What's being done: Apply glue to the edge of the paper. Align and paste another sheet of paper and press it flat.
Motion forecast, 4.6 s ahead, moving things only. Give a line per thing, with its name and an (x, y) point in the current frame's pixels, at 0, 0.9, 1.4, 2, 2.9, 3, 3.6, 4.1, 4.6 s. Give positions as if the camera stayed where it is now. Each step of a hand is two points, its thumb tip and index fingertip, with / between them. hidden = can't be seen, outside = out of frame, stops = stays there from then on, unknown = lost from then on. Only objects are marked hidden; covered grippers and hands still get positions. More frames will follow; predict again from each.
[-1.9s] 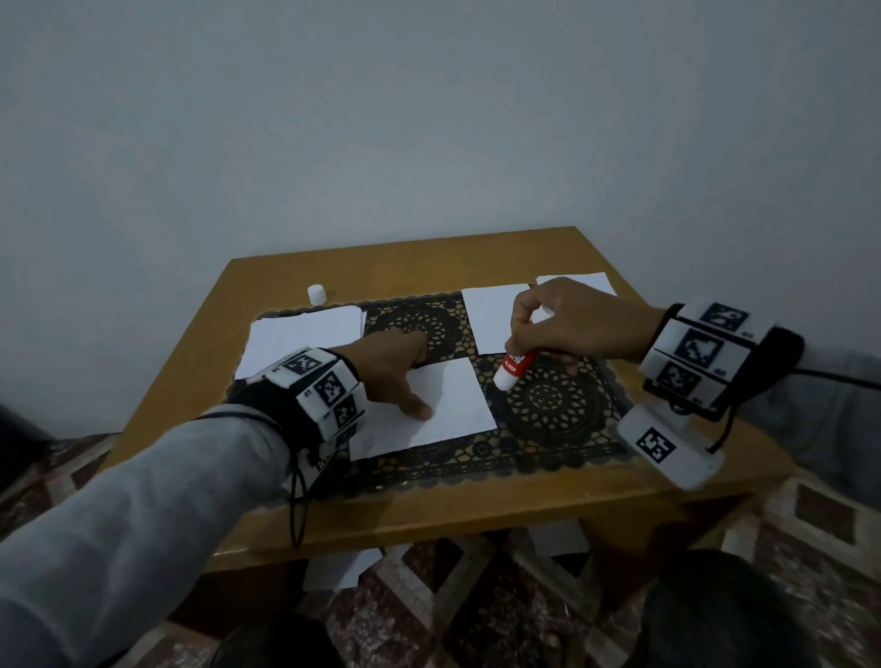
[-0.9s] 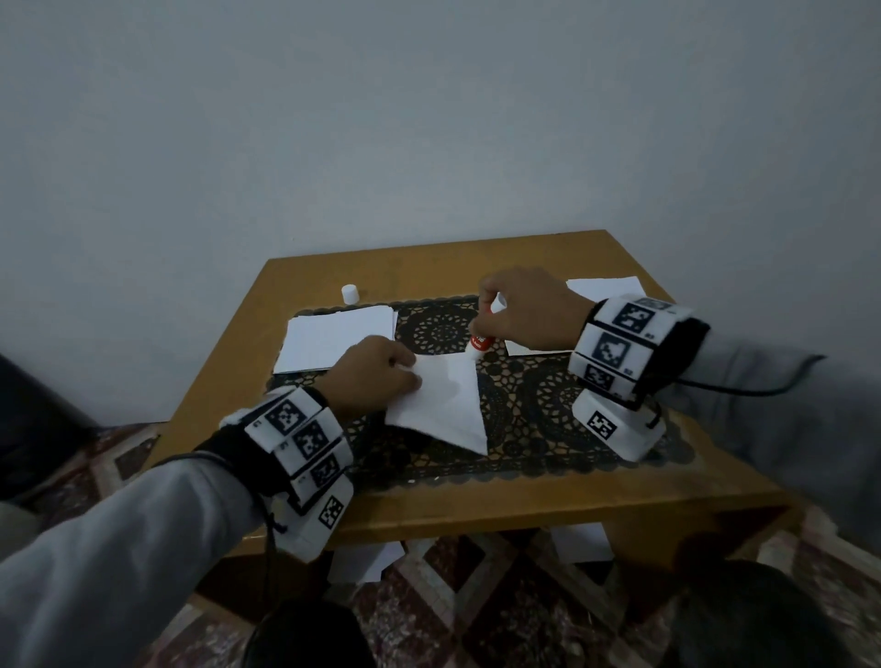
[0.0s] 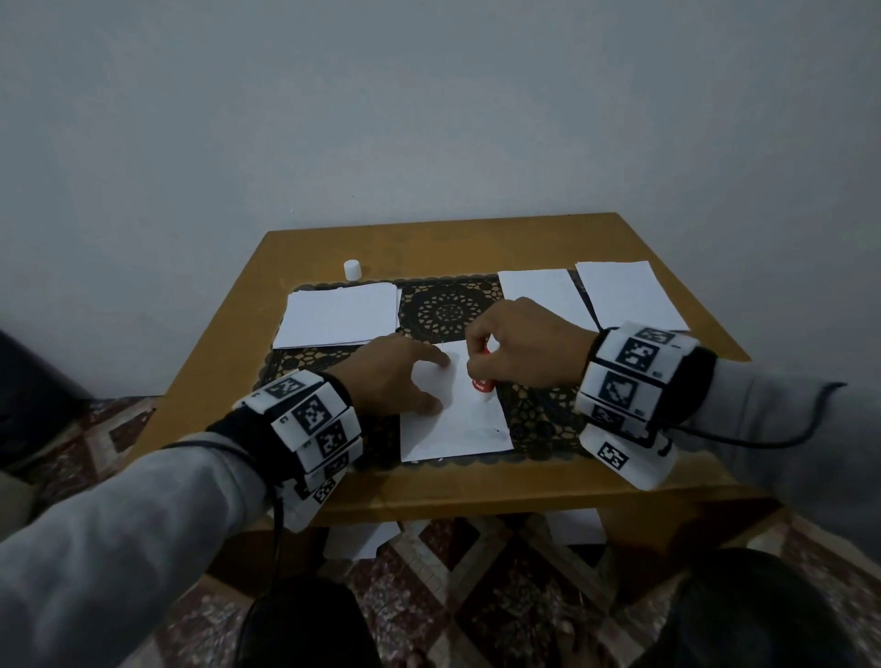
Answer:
red and white glue stick: (483, 381) (524, 330) (492, 353) (507, 386) (492, 220) (488, 226) (487, 238) stops
white paper sheet: (453, 404) (456, 389) (451, 392) (452, 395) (444, 371) (442, 368) (446, 370) (474, 386) (479, 386)
left hand: (442, 403)/(448, 358) (401, 388)/(431, 369) (429, 404)/(433, 371) (428, 403)/(433, 372) (431, 403)/(436, 368) (431, 403)/(436, 367) (431, 405)/(435, 369) (429, 401)/(439, 363) (418, 388)/(425, 363)
right hand: (467, 368)/(480, 374) (505, 311)/(516, 319) (473, 333)/(483, 344) (487, 370)/(498, 381) (484, 236)/(498, 223) (485, 246)/(495, 230) (516, 246)/(529, 228) (618, 330)/(617, 302) (616, 312)/(624, 309)

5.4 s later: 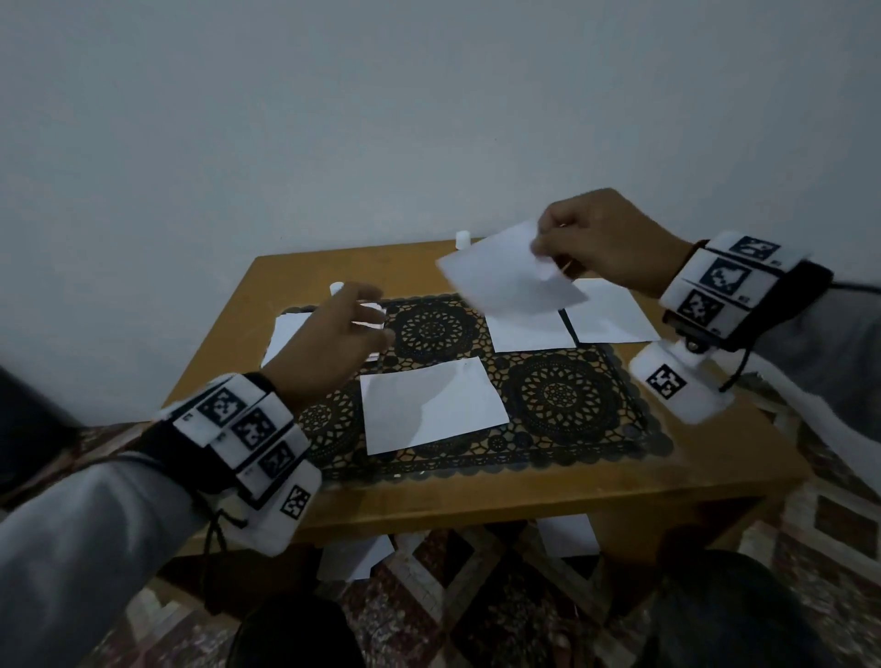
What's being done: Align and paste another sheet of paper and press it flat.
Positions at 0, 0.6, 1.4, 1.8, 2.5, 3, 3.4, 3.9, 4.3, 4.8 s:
white paper sheet: (509, 273) (438, 372) (423, 397) (425, 402) (425, 403) (423, 401) (405, 410) (407, 397) (428, 402) (420, 399)
left hand: (392, 330)/(386, 296) (393, 356)/(361, 375) (369, 396)/(345, 408) (373, 400)/(352, 412) (407, 441)/(408, 380) (408, 440)/(404, 375) (359, 412)/(373, 357) (448, 457)/(436, 400) (426, 437)/(405, 383) (439, 498)/(424, 424)
right hand: (529, 246)/(547, 259) (497, 350)/(510, 356) (474, 366)/(495, 376) (476, 370)/(495, 380) (458, 470)/(455, 389) (456, 499)/(443, 414) (419, 461)/(420, 388) (472, 415)/(455, 371) stops

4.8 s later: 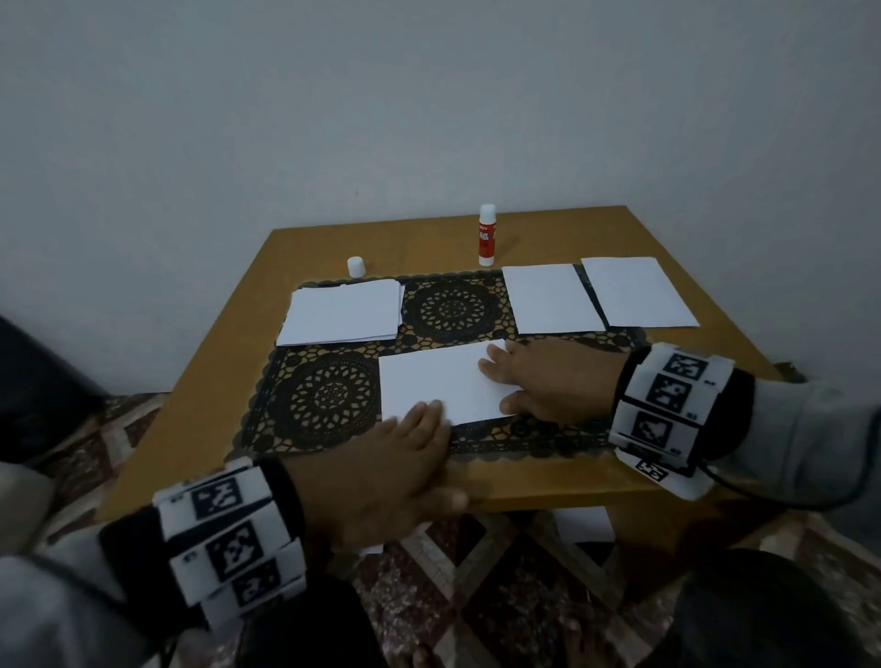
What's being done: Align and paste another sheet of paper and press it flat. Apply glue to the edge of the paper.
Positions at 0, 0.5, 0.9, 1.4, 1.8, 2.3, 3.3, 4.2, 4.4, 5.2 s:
white paper sheet: (446, 383) (453, 386) (453, 385) (453, 395) (450, 373) (352, 288) (345, 308) (345, 300) stops
white paper sheet: (551, 299) (551, 299) (551, 299) (551, 299) (551, 299) (551, 299) (551, 299) (582, 291) (588, 293) (585, 272)
left hand: (459, 485)/(443, 407) (433, 400)/(426, 344) (421, 385)/(408, 353) (404, 357)/(396, 352) (387, 341)/(382, 347) (304, 294)/(290, 277) (307, 344)/(308, 320) (545, 340)/(557, 288) (545, 334)/(558, 287) (519, 283)/(537, 267)
right hand: (495, 398)/(475, 351) (495, 400)/(491, 370) (495, 400)/(484, 361) (508, 373)/(500, 336) (502, 361)/(507, 335) (410, 299)/(418, 290) (389, 329)/(399, 312) (592, 294)/(600, 299) (594, 288)/(598, 292) (607, 265)/(614, 271)

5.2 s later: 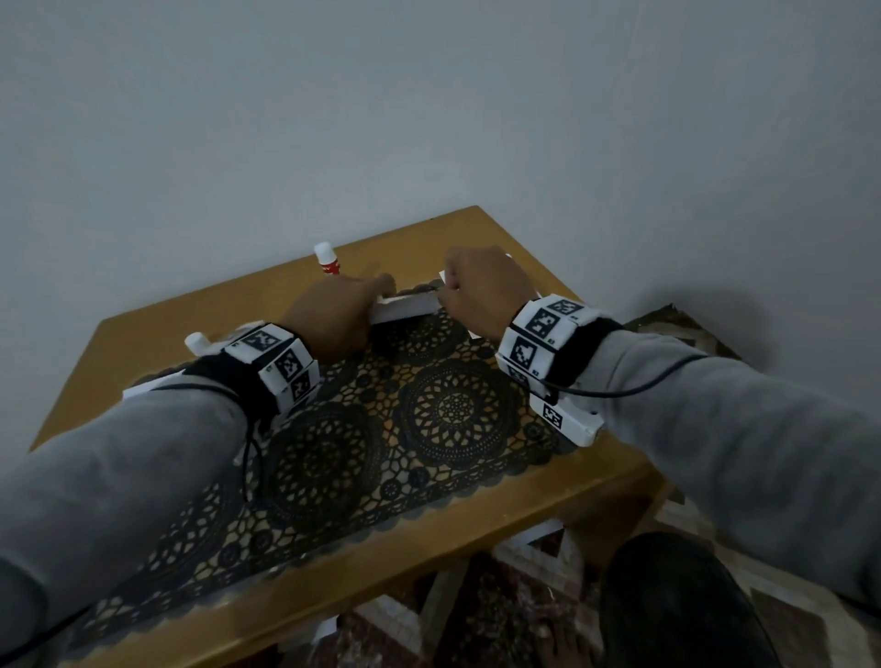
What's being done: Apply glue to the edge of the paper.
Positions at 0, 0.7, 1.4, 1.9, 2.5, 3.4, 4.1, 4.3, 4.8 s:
red and white glue stick: (329, 263) (329, 263) (326, 274) (271, 353) (256, 391) (357, 359) (381, 421) (387, 412) (405, 359)
white paper sheet: (406, 306) (315, 429) (284, 432) (267, 448) (272, 452) (322, 436) (322, 437) (324, 438) (315, 440)
left hand: (368, 321)/(384, 298) (319, 458)/(344, 423) (342, 483)/(352, 417) (345, 512)/(336, 443) (336, 502)/(336, 440) (332, 444)/(352, 396) (337, 445)/(354, 396) (340, 443)/(340, 392) (339, 437)/(318, 392)
right hand: (446, 282)/(457, 285) (421, 294)/(427, 302) (328, 291)/(335, 289) (265, 357)/(287, 352) (251, 403)/(262, 403) (339, 345)/(362, 351) (366, 408)/(387, 417) (371, 392)/(385, 409) (384, 340)/(398, 360)

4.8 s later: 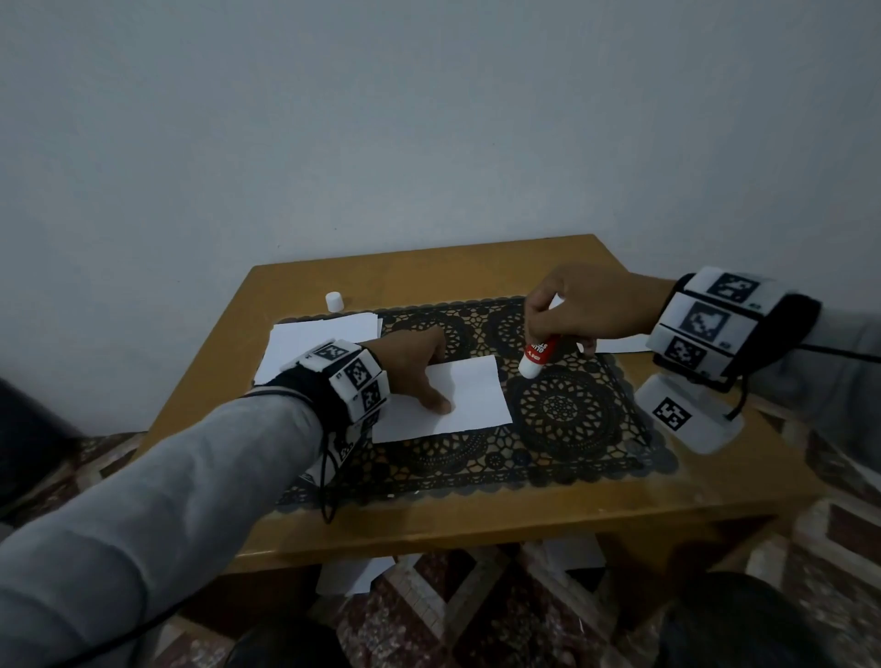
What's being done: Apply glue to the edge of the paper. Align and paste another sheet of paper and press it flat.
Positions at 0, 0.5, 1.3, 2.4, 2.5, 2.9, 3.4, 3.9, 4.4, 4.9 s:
red and white glue stick: (540, 350) (533, 352) (463, 342) (517, 355) (513, 346) (492, 362) (503, 414) (510, 266) (460, 267) (462, 270)
left hand: (452, 406)/(438, 364) (429, 371)/(458, 360) (433, 409)/(428, 367) (397, 402)/(439, 389) (399, 408)/(434, 387) (429, 424)/(427, 391) (430, 425)/(426, 391) (429, 420)/(428, 395) (436, 403)/(425, 402) (431, 405)/(419, 405)
right hand: (522, 330)/(531, 350) (513, 334)/(523, 347) (454, 327)/(469, 335) (501, 333)/(517, 345) (497, 325)/(512, 335) (478, 344)/(492, 356) (487, 397)/(506, 409) (503, 270)/(510, 284) (458, 286)/(464, 272) (511, 277)/(521, 265)

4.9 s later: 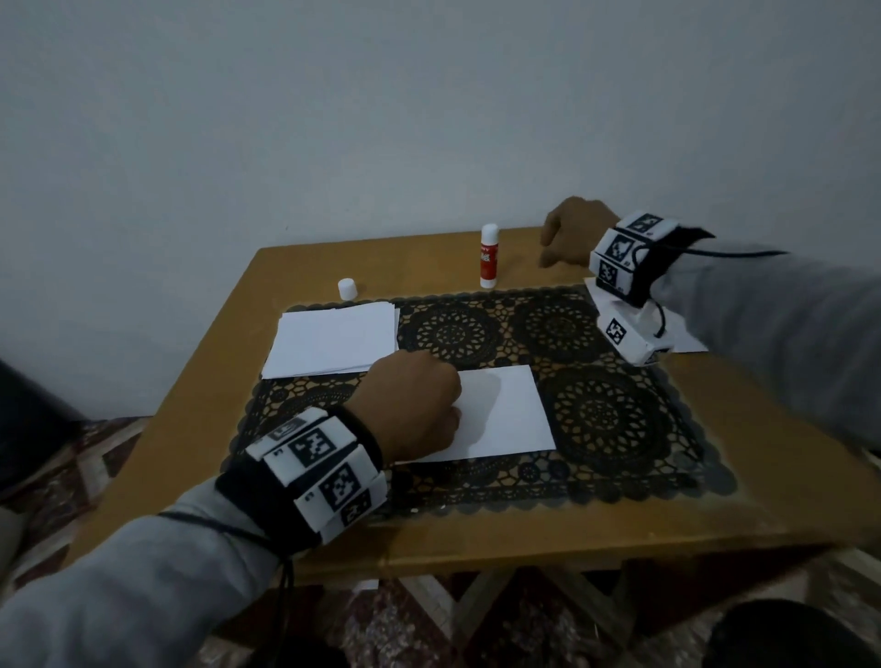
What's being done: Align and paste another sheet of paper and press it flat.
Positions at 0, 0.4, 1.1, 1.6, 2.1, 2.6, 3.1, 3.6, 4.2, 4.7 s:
white paper sheet: (482, 413) (485, 414) (488, 415) (486, 415) (475, 415) (472, 441) (472, 441) hidden hidden hidden
white paper sheet: (674, 331) (676, 328) (677, 331) (689, 332) (761, 424) (507, 447) (499, 454) (505, 458) (504, 453) (486, 455)
left hand: (458, 407)/(442, 407) (460, 410)/(446, 409) (465, 409)/(449, 404) (463, 411)/(448, 404) (452, 400)/(447, 365) (410, 364)/(399, 361) (412, 388)/(394, 402) (413, 382)/(390, 373) (423, 438)/(423, 381) (423, 438)/(422, 380)
right hand: (543, 267)/(554, 253) (617, 353)/(629, 313) (613, 345)/(627, 321) (627, 340)/(646, 339) (581, 300)/(567, 270) (524, 343)/(521, 344) (527, 372)/(541, 379) (514, 373)/(532, 360) (508, 495)/(512, 400) (484, 467)/(492, 379)

